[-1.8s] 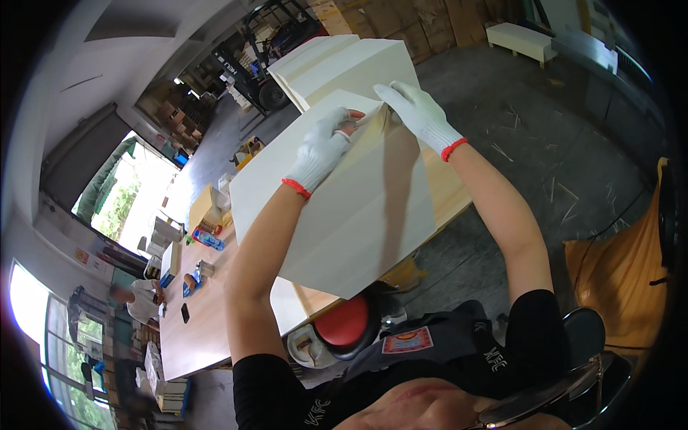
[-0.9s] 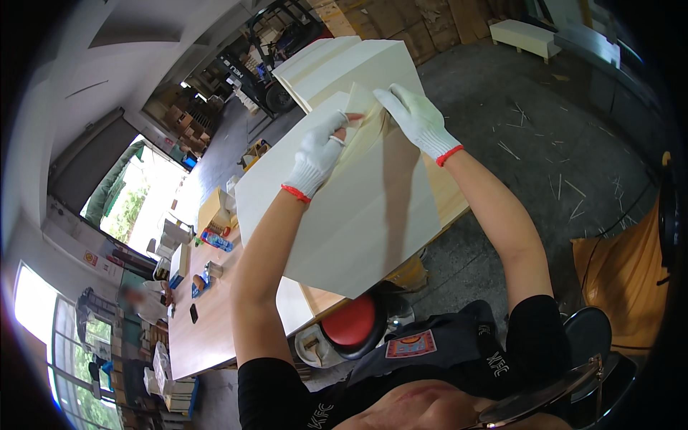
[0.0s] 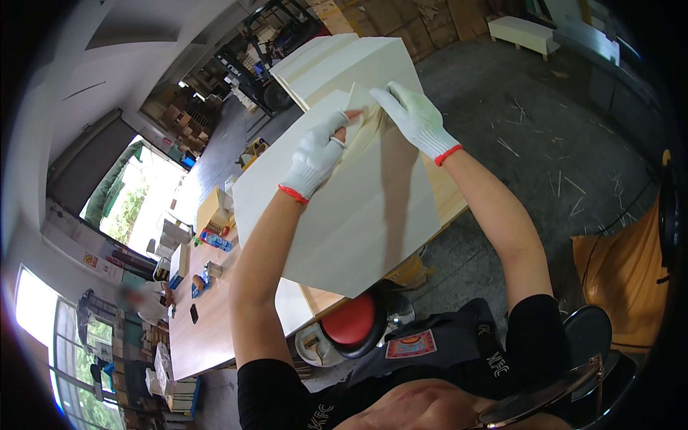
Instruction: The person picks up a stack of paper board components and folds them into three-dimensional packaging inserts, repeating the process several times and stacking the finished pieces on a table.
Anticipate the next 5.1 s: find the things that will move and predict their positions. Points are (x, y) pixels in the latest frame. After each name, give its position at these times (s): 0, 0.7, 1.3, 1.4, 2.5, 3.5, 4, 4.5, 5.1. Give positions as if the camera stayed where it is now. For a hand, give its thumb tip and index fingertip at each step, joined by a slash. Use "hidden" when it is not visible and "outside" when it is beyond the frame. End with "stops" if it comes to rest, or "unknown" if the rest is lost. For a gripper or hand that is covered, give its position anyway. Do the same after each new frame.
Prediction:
left hand: (349, 131)/(352, 116) (355, 139)/(352, 120) (358, 139)/(354, 125) (356, 137)/(354, 122) (357, 139)/(354, 124) (362, 144)/(356, 125) (346, 131)/(353, 109) (347, 129)/(355, 121) (359, 139)/(356, 120)
right hand: (377, 92)/(392, 105) (378, 90)/(396, 107) (379, 91)/(394, 107) (378, 91)/(394, 107) (377, 94)/(394, 108) (376, 93)/(393, 109) (387, 108)/(414, 113) (374, 92)/(390, 107) (377, 91)/(393, 107)

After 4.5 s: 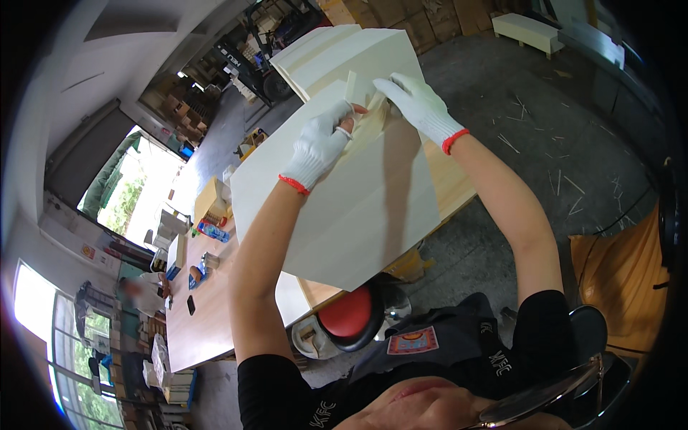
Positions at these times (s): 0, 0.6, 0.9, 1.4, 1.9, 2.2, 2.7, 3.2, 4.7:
left hand: (350, 121)/(359, 113) (362, 131)/(359, 112) (357, 126)/(356, 111) (360, 130)/(359, 114) (365, 134)/(358, 115) (365, 133)/(360, 112) (358, 133)/(362, 107) (365, 138)/(356, 123) (349, 125)/(358, 115)

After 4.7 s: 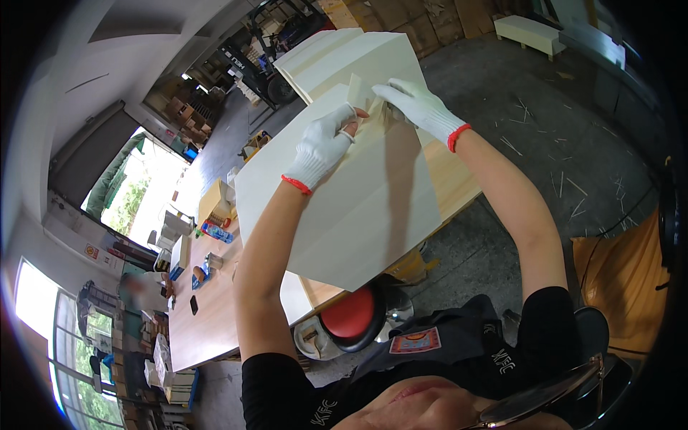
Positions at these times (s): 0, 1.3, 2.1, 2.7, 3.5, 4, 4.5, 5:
bunch of white paperboard sheets: (287, 150) (288, 150) (288, 150) (288, 151) (289, 150) (290, 149) (286, 158) (205, 207)
left hand: (352, 127)/(360, 118) (366, 137)/(361, 119) (367, 138)/(360, 120) (357, 129)/(362, 120) (359, 132)/(362, 121) (360, 140)/(369, 114) (337, 148)/(333, 117) (133, 178)/(131, 169)
right hand: (377, 90)/(391, 105) (384, 89)/(396, 105) (383, 90)/(398, 106) (382, 89)/(399, 108) (383, 91)/(402, 108) (383, 100)/(398, 99) (370, 172)/(360, 136) (342, 185)/(329, 142)

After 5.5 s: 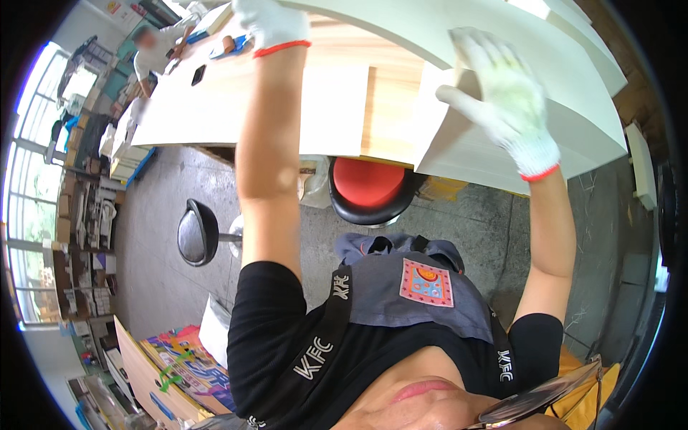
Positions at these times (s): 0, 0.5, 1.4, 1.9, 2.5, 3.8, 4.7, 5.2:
bunch of white paperboard sheets: (360, 16) (251, 68) (317, 107) (321, 111) (323, 109) (324, 108) (376, 135) (376, 135)
bunch of white paperboard sheets: hidden hidden hidden hidden hidden hidden (554, 76) (541, 50)
left hand: outside (241, 68)/(248, 48) (286, 161)/(285, 138) (284, 158)/(287, 140) (285, 157)/(288, 140) (289, 149)/(292, 136) (567, 71)/(578, 66) (576, 79)/(574, 71)
right hand: (447, 89)/(465, 32) (362, 106)/(346, 70) (351, 162)/(355, 140) (355, 162)/(358, 155) (363, 161)/(362, 153) (362, 172)/(358, 149) (646, 147)/(633, 146) (609, 121)/(601, 118)

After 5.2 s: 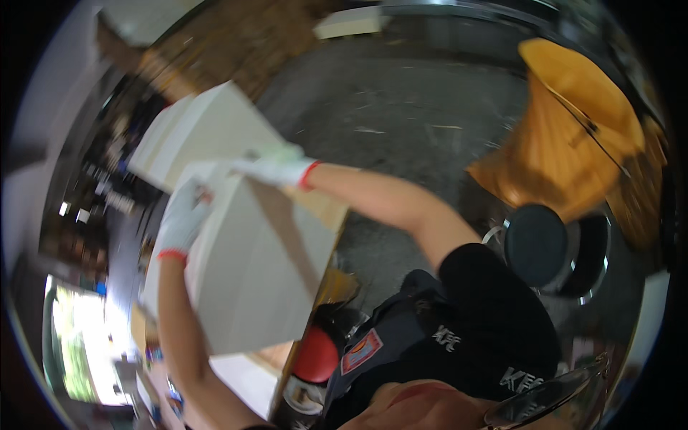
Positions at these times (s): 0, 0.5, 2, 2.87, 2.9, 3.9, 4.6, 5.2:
bunch of white paperboard sheets: (188, 231) (174, 221) (175, 219) (174, 260) (174, 259) (171, 251) stops
left hand: (209, 197)/(204, 192) (196, 186)/(190, 194) (196, 188)/(193, 193) (218, 205)/(221, 184) (218, 204)/(221, 183) (221, 201)/(209, 179) (224, 202)/(214, 185) (225, 205)/(217, 190)
right hand: (233, 171)/(248, 155) (227, 165)/(245, 168) (226, 168)/(243, 166) (208, 169)/(230, 157) (209, 164)/(232, 157) (221, 147)/(239, 159) (222, 147)/(240, 159) unknown

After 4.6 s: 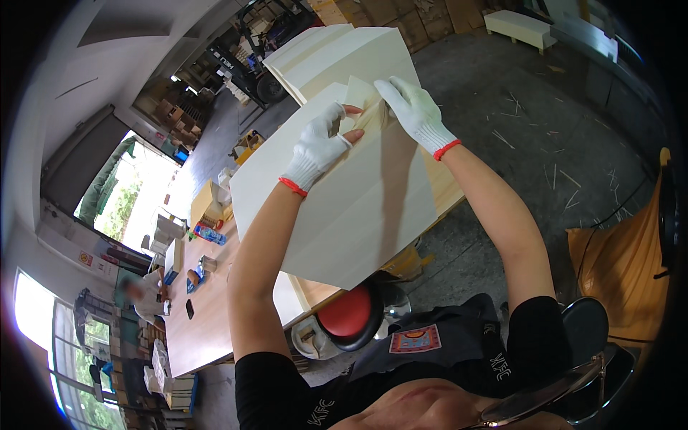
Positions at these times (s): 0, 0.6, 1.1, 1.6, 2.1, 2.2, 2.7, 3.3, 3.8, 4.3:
left hand: (358, 134)/(355, 114) (358, 137)/(355, 120) (358, 136)/(355, 121) (357, 127)/(354, 108) (358, 130)/(357, 115) (356, 124)/(356, 111) (362, 131)/(359, 115) (365, 136)/(358, 119) (362, 136)/(357, 119) (346, 125)/(356, 105)

